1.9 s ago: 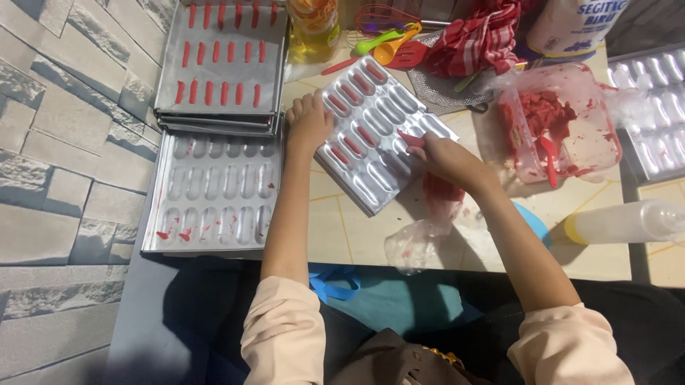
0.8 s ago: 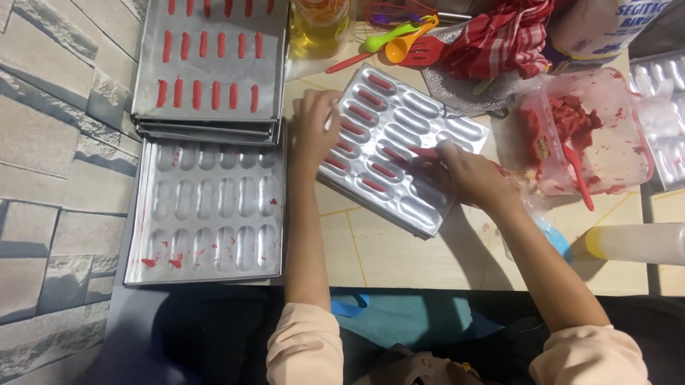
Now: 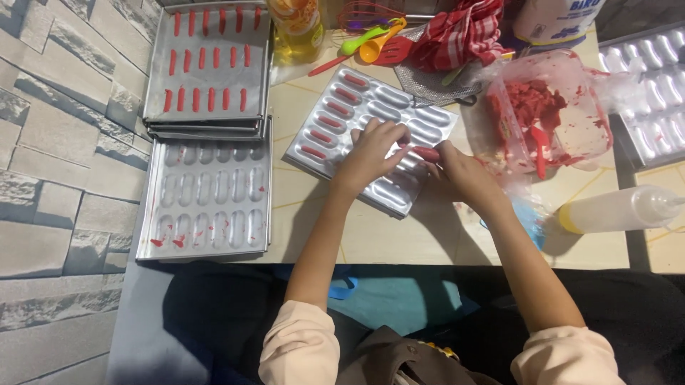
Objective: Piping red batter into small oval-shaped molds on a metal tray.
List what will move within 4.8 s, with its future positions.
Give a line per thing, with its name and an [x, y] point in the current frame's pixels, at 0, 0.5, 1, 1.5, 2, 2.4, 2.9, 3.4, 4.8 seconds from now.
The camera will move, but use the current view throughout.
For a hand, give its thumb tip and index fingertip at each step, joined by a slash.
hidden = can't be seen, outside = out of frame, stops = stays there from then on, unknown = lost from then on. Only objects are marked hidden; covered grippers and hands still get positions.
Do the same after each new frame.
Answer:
plastic piping bag of red batter: [479, 171] [528, 202] [523, 202] [463, 180] [467, 145] [439, 177] [460, 153] [470, 156] [451, 170]
left hand: [407, 150]/[407, 143] [509, 126]/[524, 111] [457, 134]/[467, 119] [325, 120]/[314, 109] [320, 114]/[326, 109] stops
right hand: [427, 168]/[439, 154] [487, 185]/[497, 169] [483, 188]/[493, 176] [421, 150]/[434, 145] [414, 134]/[398, 130] [382, 155]/[398, 152] [396, 148]/[404, 137] [402, 148]/[417, 142] [391, 141]/[414, 145]

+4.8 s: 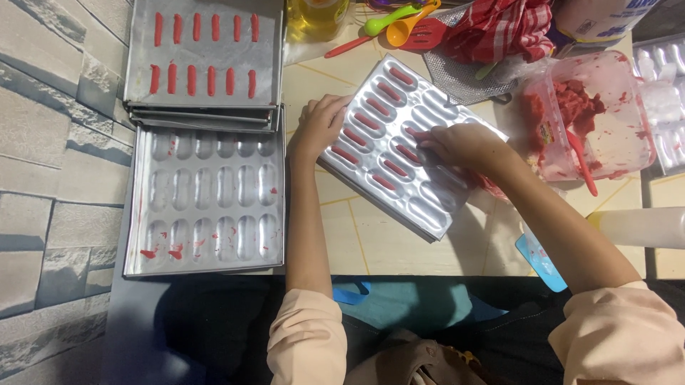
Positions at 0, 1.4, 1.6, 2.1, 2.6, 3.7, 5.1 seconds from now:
plastic piping bag of red batter: [487, 180] [491, 187] [492, 187] [503, 170] [494, 157] [492, 158] [507, 172]
right hand: [421, 142]/[443, 146] [438, 152]/[458, 154] [438, 158]/[456, 157] [460, 128]/[472, 125] [443, 122]/[455, 116] [435, 124]/[448, 119] [434, 138]/[448, 128]

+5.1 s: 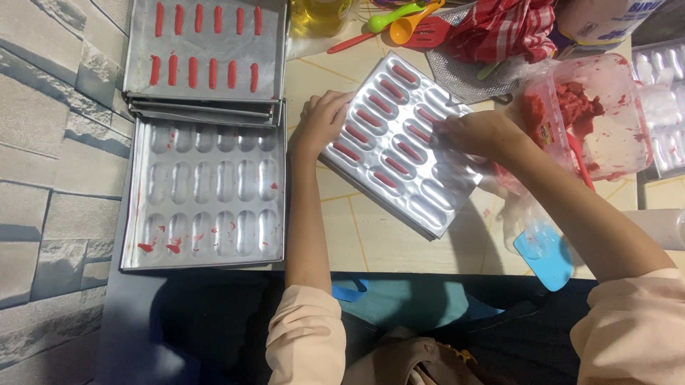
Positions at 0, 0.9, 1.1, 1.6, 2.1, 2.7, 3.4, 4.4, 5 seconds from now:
plastic piping bag of red batter: [506, 173] [508, 177] [510, 176] [508, 167] [492, 148] [493, 151] [502, 156] [514, 164] [516, 161]
right hand: [435, 137]/[449, 127] [481, 118]/[462, 127] [474, 134]/[457, 136] [471, 113]/[472, 115] [449, 106]/[453, 104] [436, 112]/[451, 104] [440, 110]/[451, 108] [466, 121]/[463, 118] [455, 121]/[469, 126]

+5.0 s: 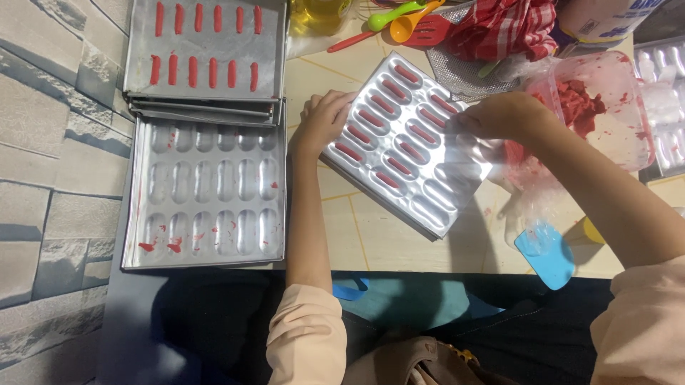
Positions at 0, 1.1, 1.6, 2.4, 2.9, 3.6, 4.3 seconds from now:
plastic piping bag of red batter: [518, 160] [526, 172] [527, 178] [536, 190] [540, 191] [511, 214] [502, 209]
right hand: [458, 121]/[471, 125] [497, 164]/[495, 163] [497, 177]/[501, 185] [507, 179]/[498, 179] [510, 178]/[503, 185] [463, 217]/[468, 221] [451, 211]/[459, 206]

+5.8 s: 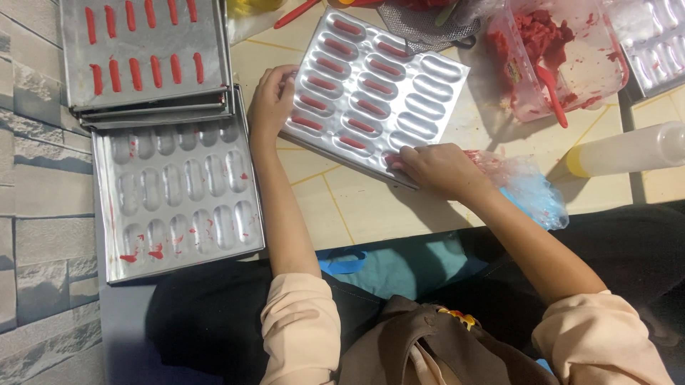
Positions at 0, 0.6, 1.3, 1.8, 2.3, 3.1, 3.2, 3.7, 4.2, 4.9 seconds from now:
plastic piping bag of red batter: [482, 167] [487, 165] [484, 165] [484, 164] [487, 165] [489, 166] [490, 166] [493, 166] [495, 165] [462, 177]
right hand: [396, 167]/[413, 161] [408, 165]/[424, 158] [393, 162]/[416, 163] [398, 165]/[409, 161] [401, 168]/[403, 160] [410, 172]/[418, 163] [412, 172]/[422, 166] [421, 171]/[417, 166] [424, 171]/[431, 175] [462, 167]/[467, 163]

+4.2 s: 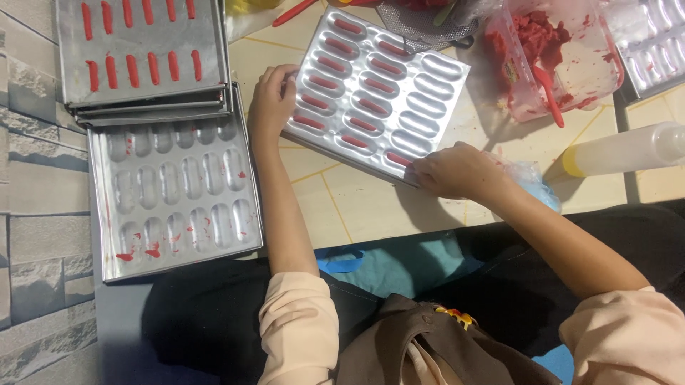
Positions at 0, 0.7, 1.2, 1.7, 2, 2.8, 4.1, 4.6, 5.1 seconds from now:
plastic piping bag of red batter: [493, 165] [460, 176] [460, 170] [462, 167] [463, 170] [469, 171] [468, 179] stops
right hand: [423, 170]/[430, 174] [461, 167]/[466, 163] [456, 151]/[468, 166] [461, 160]/[458, 160] [461, 164]/[452, 162] [466, 145]/[456, 148] [449, 144]/[451, 144] [412, 149]/[424, 131] [411, 149]/[425, 138]

